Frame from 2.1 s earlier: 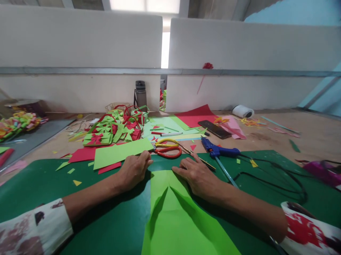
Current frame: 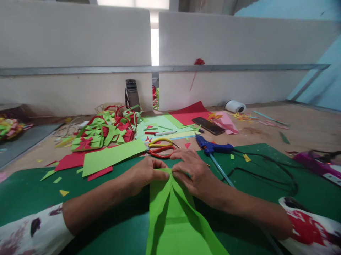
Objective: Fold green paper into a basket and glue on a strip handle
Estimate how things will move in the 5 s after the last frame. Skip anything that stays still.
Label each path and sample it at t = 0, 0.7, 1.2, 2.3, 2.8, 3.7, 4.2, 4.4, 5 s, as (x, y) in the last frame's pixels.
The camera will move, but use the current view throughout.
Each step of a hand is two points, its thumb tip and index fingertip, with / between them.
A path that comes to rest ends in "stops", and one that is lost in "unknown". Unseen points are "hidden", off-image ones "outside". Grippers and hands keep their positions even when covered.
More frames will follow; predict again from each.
creased green paper sheet: (175, 217) (177, 219) (168, 210) (163, 212) (157, 219) (164, 205) (169, 215) (173, 215) (174, 215)
left hand: (173, 178)/(169, 176) (173, 178)/(167, 178) (166, 176)/(164, 177) (164, 172)/(160, 177) (160, 177)/(159, 177) (166, 173)/(166, 186) (169, 188)/(168, 200) (160, 196)/(163, 206) (162, 191)/(170, 197)
right hand: (175, 170)/(174, 176) (174, 173)/(173, 177) (190, 141)/(193, 148) (174, 173)/(178, 181) (175, 164)/(179, 171) (170, 180)/(156, 148) (176, 177)/(155, 152) (178, 175)/(159, 152) (176, 174)/(161, 151)

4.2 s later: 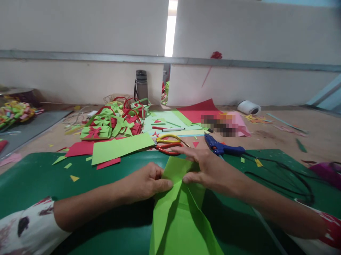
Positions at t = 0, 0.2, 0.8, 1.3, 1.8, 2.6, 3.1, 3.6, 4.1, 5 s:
creased green paper sheet: (179, 212) (183, 213) (183, 213) (182, 214) (180, 221) (171, 218) (158, 209) (167, 206) stops
left hand: (180, 186)/(176, 197) (170, 193)/(171, 202) (172, 189)/(179, 194) (177, 185)/(176, 193) (175, 185)/(176, 193) (159, 179)/(161, 179) (166, 172)/(173, 162) (169, 172)/(169, 159) (173, 171)/(168, 155) (166, 163)/(171, 156)
right hand: (186, 176)/(166, 149) (188, 174)/(170, 149) (186, 172)/(171, 148) (184, 184)/(170, 144) (180, 178)/(165, 146) (172, 169)/(152, 151) (177, 153)/(173, 119) (179, 165)/(166, 140) (176, 168)/(169, 140) (174, 176)/(166, 146)

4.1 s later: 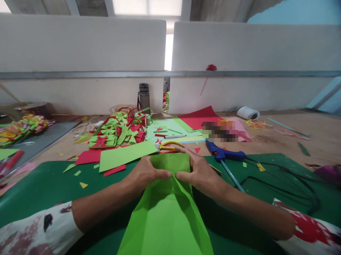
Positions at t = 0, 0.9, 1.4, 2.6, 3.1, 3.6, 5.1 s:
creased green paper sheet: (167, 211) (170, 209) (170, 211) (173, 215) (178, 213) (177, 215) (177, 212)
left hand: (176, 176)/(171, 161) (169, 168)/(173, 161) (171, 172)/(173, 164) (171, 179)/(174, 168) (168, 179)/(175, 170) (168, 181)/(172, 174) (165, 184)/(169, 178)
right hand: (179, 174)/(171, 146) (177, 181)/(168, 153) (178, 180)/(168, 169) (176, 179)/(168, 173) (179, 180)/(182, 179) (179, 182)/(179, 179) (179, 183)/(175, 181)

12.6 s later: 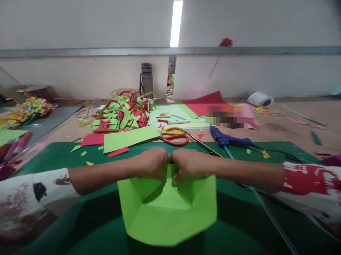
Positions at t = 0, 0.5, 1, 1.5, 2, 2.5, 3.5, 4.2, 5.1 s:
creased green paper sheet: (167, 207) (169, 203) (169, 204) (172, 210) (172, 206) (178, 206) (169, 208) (165, 207) (158, 207)
left hand: (163, 179)/(166, 175) (157, 179)/(161, 178) (159, 178)/(161, 178) (161, 179)/(161, 176) (155, 176)/(157, 176) (152, 176)/(160, 179) (154, 180)/(157, 183) (155, 192)/(159, 189) (164, 190)/(163, 189)
right hand: (175, 187)/(175, 172) (176, 185)/(175, 173) (175, 182)/(176, 177) (167, 182)/(173, 174) (167, 181)/(172, 173) (175, 182)/(173, 176) (189, 185)/(180, 190) (187, 199)/(178, 199) (192, 192)/(171, 198)

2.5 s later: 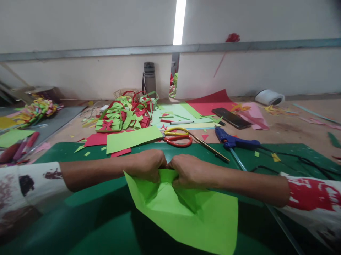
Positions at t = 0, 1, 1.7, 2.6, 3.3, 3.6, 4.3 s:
creased green paper sheet: (181, 211) (172, 213) (167, 212) (160, 211) (164, 189) (173, 156) (180, 161)
left hand: (154, 179)/(162, 182) (156, 183)/(159, 186) (157, 196)/(161, 192) (166, 194)/(165, 192) (164, 146)/(170, 153) (168, 127)/(169, 134) (171, 137)/(181, 137)
right hand: (178, 185)/(176, 179) (192, 189)/(183, 194) (190, 205)/(181, 204) (196, 197)/(173, 202) (195, 164)/(176, 158) (190, 147)/(184, 121) (201, 136)/(188, 124)

